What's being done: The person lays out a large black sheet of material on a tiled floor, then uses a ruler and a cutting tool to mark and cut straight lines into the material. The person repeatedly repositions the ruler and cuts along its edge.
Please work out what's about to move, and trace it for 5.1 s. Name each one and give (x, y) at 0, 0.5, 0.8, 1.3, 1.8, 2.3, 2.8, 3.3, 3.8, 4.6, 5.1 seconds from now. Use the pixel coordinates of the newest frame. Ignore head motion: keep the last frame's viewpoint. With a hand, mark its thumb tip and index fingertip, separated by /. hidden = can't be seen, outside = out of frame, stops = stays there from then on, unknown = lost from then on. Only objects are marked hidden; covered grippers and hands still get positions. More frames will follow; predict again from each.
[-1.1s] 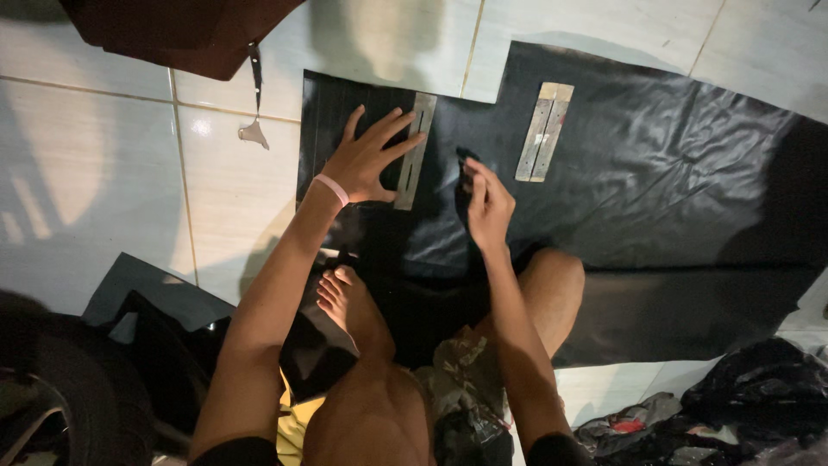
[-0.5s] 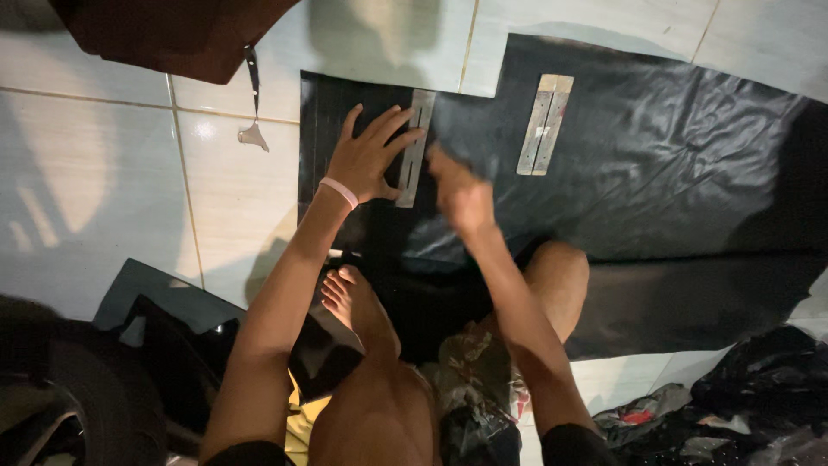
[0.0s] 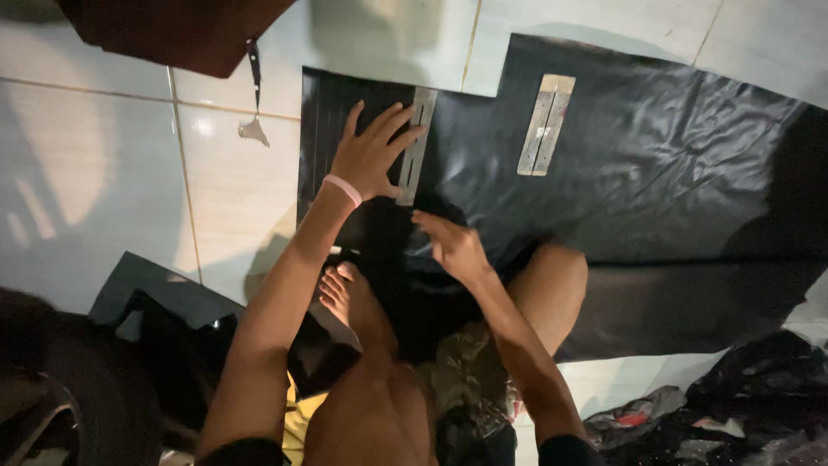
narrow slotted metal ruler: (417, 146) (416, 147) (417, 146) (416, 147) (415, 147) (415, 146) (434, 152) stops
thin dark pen-like marking tool: (417, 215) (439, 118) (438, 120) (433, 149) (425, 169) (420, 170) (447, 190) (459, 192) (462, 190) (468, 109) (451, 139)
left hand: (398, 196)/(421, 129) (399, 193)/(412, 113) (400, 193)/(413, 112) (399, 194)/(412, 113) (393, 182)/(412, 110) (395, 185)/(411, 111) (423, 209)/(439, 136) (421, 202)/(441, 135) (417, 202)/(442, 134) stops
right hand: (436, 228)/(422, 215) (452, 132)/(447, 124) (451, 129)/(444, 118) (450, 166)/(441, 157) (440, 177)/(434, 169) (437, 187)/(426, 174) (464, 200)/(459, 191) (481, 202)/(471, 195) (484, 199)/(473, 191) (483, 122)/(478, 111) (461, 161)/(456, 145)

